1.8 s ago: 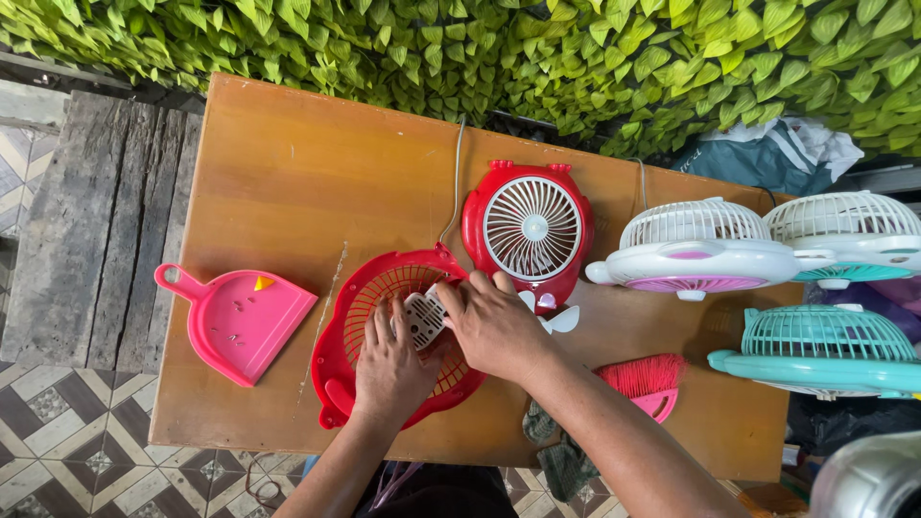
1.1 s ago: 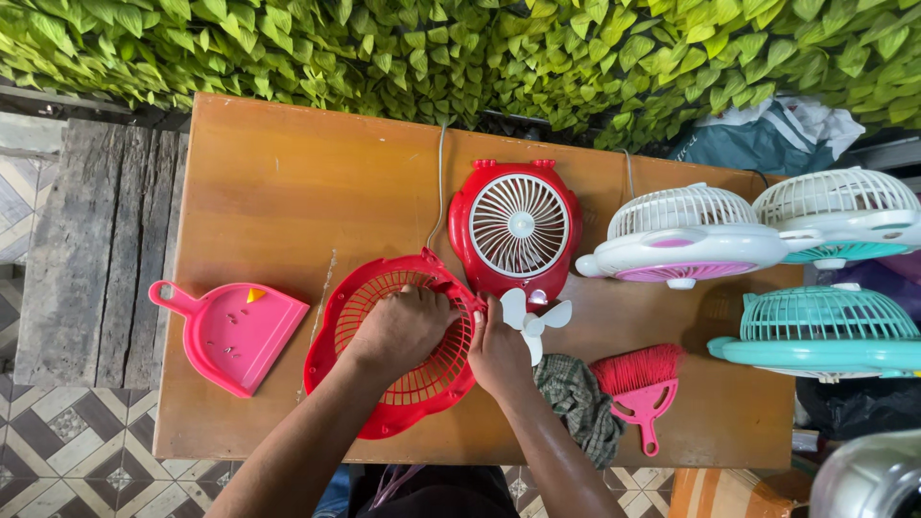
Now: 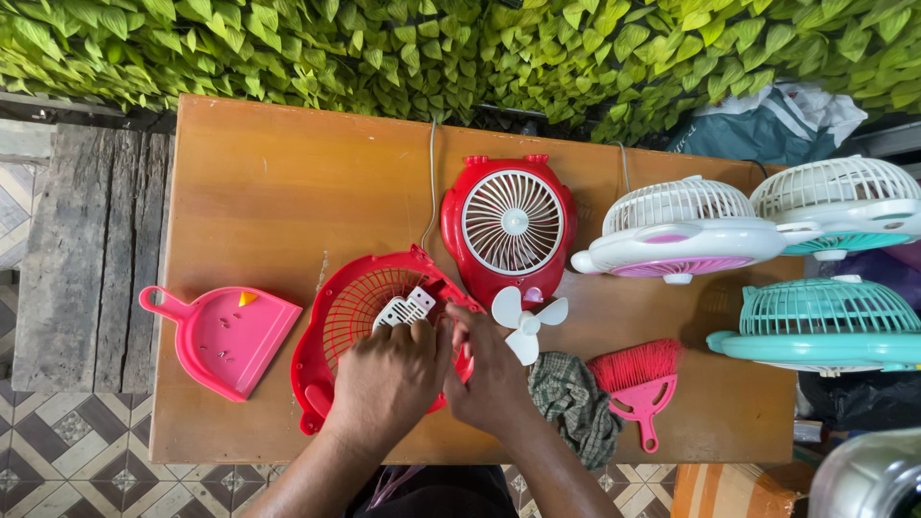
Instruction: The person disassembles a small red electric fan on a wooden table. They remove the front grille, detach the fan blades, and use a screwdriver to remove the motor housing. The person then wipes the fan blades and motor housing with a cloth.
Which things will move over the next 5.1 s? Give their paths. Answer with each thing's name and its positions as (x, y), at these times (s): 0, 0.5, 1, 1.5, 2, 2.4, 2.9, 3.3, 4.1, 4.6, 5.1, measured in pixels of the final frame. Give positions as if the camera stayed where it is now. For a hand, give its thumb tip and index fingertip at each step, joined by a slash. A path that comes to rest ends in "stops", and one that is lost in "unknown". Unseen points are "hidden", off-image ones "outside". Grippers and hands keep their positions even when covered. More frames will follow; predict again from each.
red fan rear grille housing: (380, 340) (383, 354) (402, 359) (401, 360) (401, 363) (400, 359) (390, 356) (389, 348) stops
yellow and black screwdriver: hidden (467, 350) (459, 359) (457, 375) (442, 372) (425, 362) (429, 345) hidden hidden hidden hidden
left hand: (426, 347)/(423, 332) (362, 385)/(301, 350) (345, 371)/(334, 373) (346, 370)/(333, 376) (347, 372)/(336, 376) (345, 367)/(331, 373) (394, 380)/(391, 329) (418, 369)/(424, 348) (427, 362)/(433, 333) (434, 359)/(426, 331) (434, 360)/(431, 325)
right hand: (450, 355)/(453, 312) (454, 352)/(466, 338) (450, 361)/(456, 347) (449, 376)/(456, 362) (431, 371)/(439, 355) (421, 370)/(420, 352) (426, 354)/(425, 332) (439, 357)/(428, 324) (423, 348)/(426, 315) stops

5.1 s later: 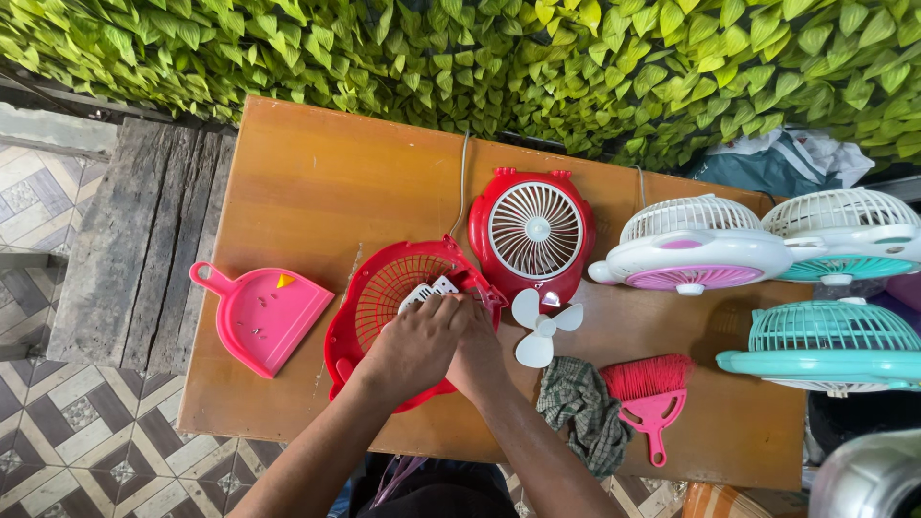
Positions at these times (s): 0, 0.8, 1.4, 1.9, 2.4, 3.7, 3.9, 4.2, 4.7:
white slotted motor cover: (424, 296) (422, 298) (421, 301) (423, 301) (422, 310) (408, 308) stops
yellow and black screwdriver: hidden (442, 337) (448, 339) (417, 325) (392, 306) (396, 311) hidden hidden hidden
left hand: (449, 336)/(449, 302) (458, 349)/(446, 316) (452, 351)/(448, 326) (434, 331)/(435, 316) (403, 311)/(400, 302) (417, 315)/(408, 293) (369, 327)/(329, 290) (358, 329)/(332, 335) (396, 338)/(395, 291)
right hand: (431, 332)/(439, 302) (433, 335)/(440, 298) (433, 335)/(439, 301) (433, 335)/(441, 299) (421, 339)/(441, 300) (397, 291)/(435, 296) (396, 287)/(432, 305) (397, 296)/(425, 307) (414, 315)/(399, 242)

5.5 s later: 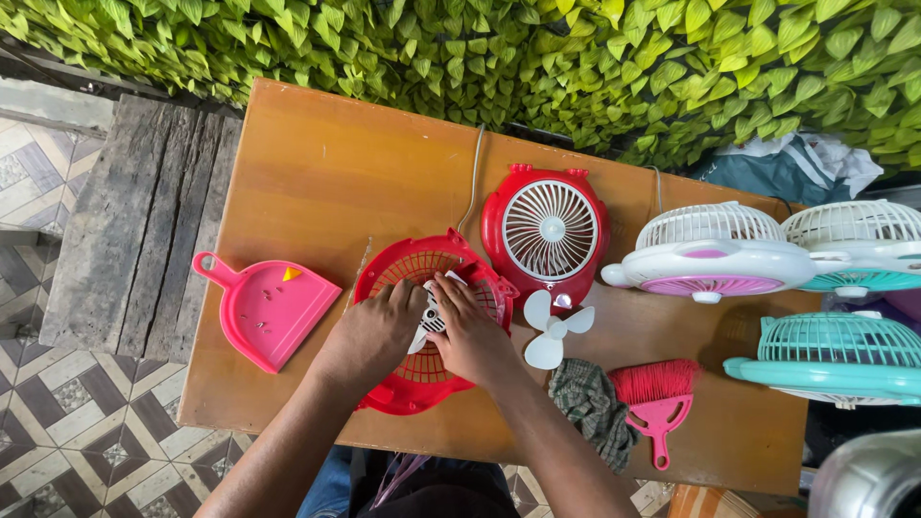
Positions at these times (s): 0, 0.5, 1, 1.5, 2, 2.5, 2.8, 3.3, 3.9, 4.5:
white slotted motor cover: (433, 312) (440, 311) (453, 281) stops
left hand: (411, 326)/(412, 294) (424, 312)/(428, 280) (445, 306)/(430, 289) (436, 309)/(444, 269) (431, 306)/(436, 257) (434, 306)/(423, 286) (426, 310)/(425, 283) (422, 313)/(419, 305) (432, 314)/(427, 287) (439, 312)/(425, 288)
right hand: (430, 337)/(436, 283) (430, 336)/(438, 291) (439, 331)/(432, 296) (433, 335)/(430, 292) (437, 340)/(434, 296) (435, 336)/(430, 291) (437, 339)/(431, 296) (435, 340)/(429, 296) (431, 345)/(427, 299) (430, 349)/(424, 302)

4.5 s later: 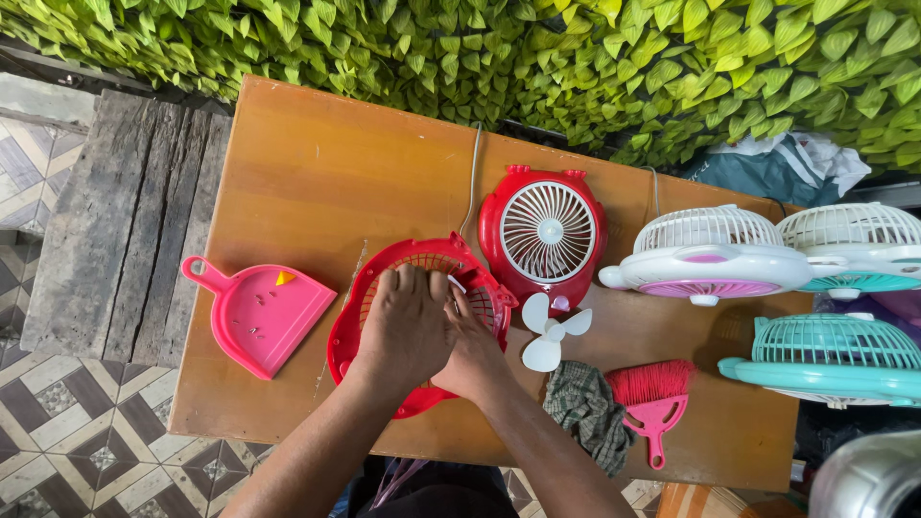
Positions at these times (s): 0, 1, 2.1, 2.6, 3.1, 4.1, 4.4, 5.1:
white slotted motor cover: (453, 285) (426, 311) (429, 320) (429, 320) (428, 318) (413, 324) stops
yellow and black screwdriver: hidden hidden (412, 372) (367, 391) (306, 417) (339, 408) hidden hidden
left hand: (437, 316)/(422, 291) (419, 346)/(418, 328) (360, 375)/(341, 346) (416, 385)/(397, 378) (339, 378)/(334, 404) (350, 385)/(349, 384) (338, 371)/(337, 363) (334, 349)/(327, 338)
right hand: (427, 352)/(421, 305) (434, 341)/(435, 297) (411, 372)/(402, 362) (420, 374)/(412, 370) (413, 377)/(405, 349) (439, 347)/(404, 305) (444, 321)/(407, 294) (437, 345)/(412, 285)

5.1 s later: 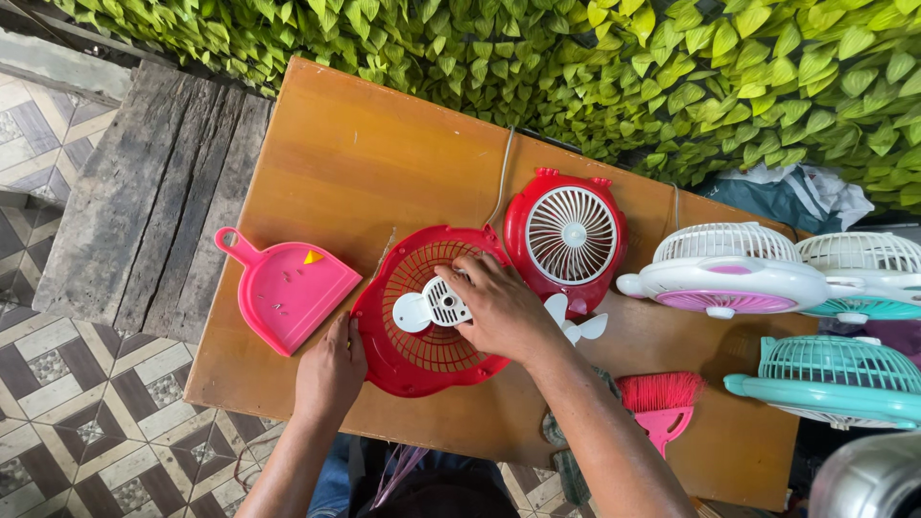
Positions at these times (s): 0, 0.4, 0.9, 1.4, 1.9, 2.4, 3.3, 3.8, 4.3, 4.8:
red fan rear grille housing: (436, 309) (437, 289) (437, 291) (452, 292) stops
white slotted motor cover: (439, 304) (486, 319) (525, 415) (492, 406) (489, 394) (495, 390) (485, 394) (485, 394) (491, 392) (489, 385)
yellow and black screwdriver: hidden hidden (329, 355) hidden hidden hidden hidden (447, 454) (556, 414) (555, 406)
left hand: (355, 326)/(347, 316) (348, 300)/(342, 293) (351, 334)/(337, 321) (348, 418)/(342, 414) (364, 429)/(366, 416) (457, 403)/(452, 376) (405, 412)/(419, 411) (429, 418)/(439, 430) (482, 434)/(477, 381) (477, 416)/(479, 370)
right hand: (460, 328)/(442, 267) (491, 349)/(491, 278) (529, 448)/(541, 378) (492, 432)/(511, 379) (509, 428)/(544, 393) (517, 417)/(531, 387) (515, 451)/(508, 450) (475, 481)/(467, 468) (577, 435)/(573, 428) (577, 422)/(574, 418)

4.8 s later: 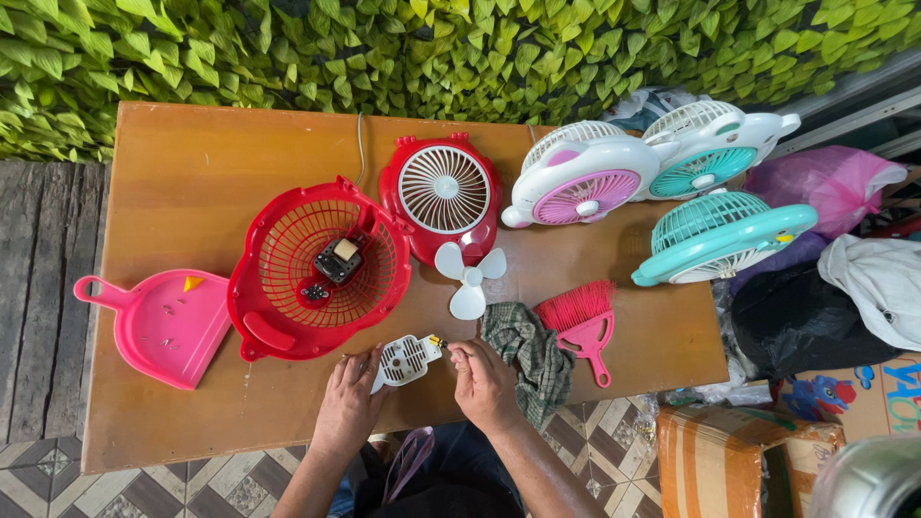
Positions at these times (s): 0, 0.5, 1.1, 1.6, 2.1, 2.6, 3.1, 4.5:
white slotted motor cover: (403, 361) (402, 360) (402, 360) (400, 359) (402, 362) (404, 362) (393, 359) (425, 323)
left hand: (390, 389)/(377, 344) (392, 389)/(378, 345) (393, 390)/(378, 346) (391, 390)/(379, 345) (393, 392)/(375, 347) (391, 395)/(374, 346) (391, 390)/(367, 345) (332, 377)/(373, 385)
right hand: (461, 350)/(457, 347) (460, 353)/(457, 349) (453, 348)/(453, 345) (436, 341)/(440, 338) (489, 332)/(485, 340) (470, 343)/(471, 339) (430, 354)/(437, 346) (369, 405)/(368, 394)

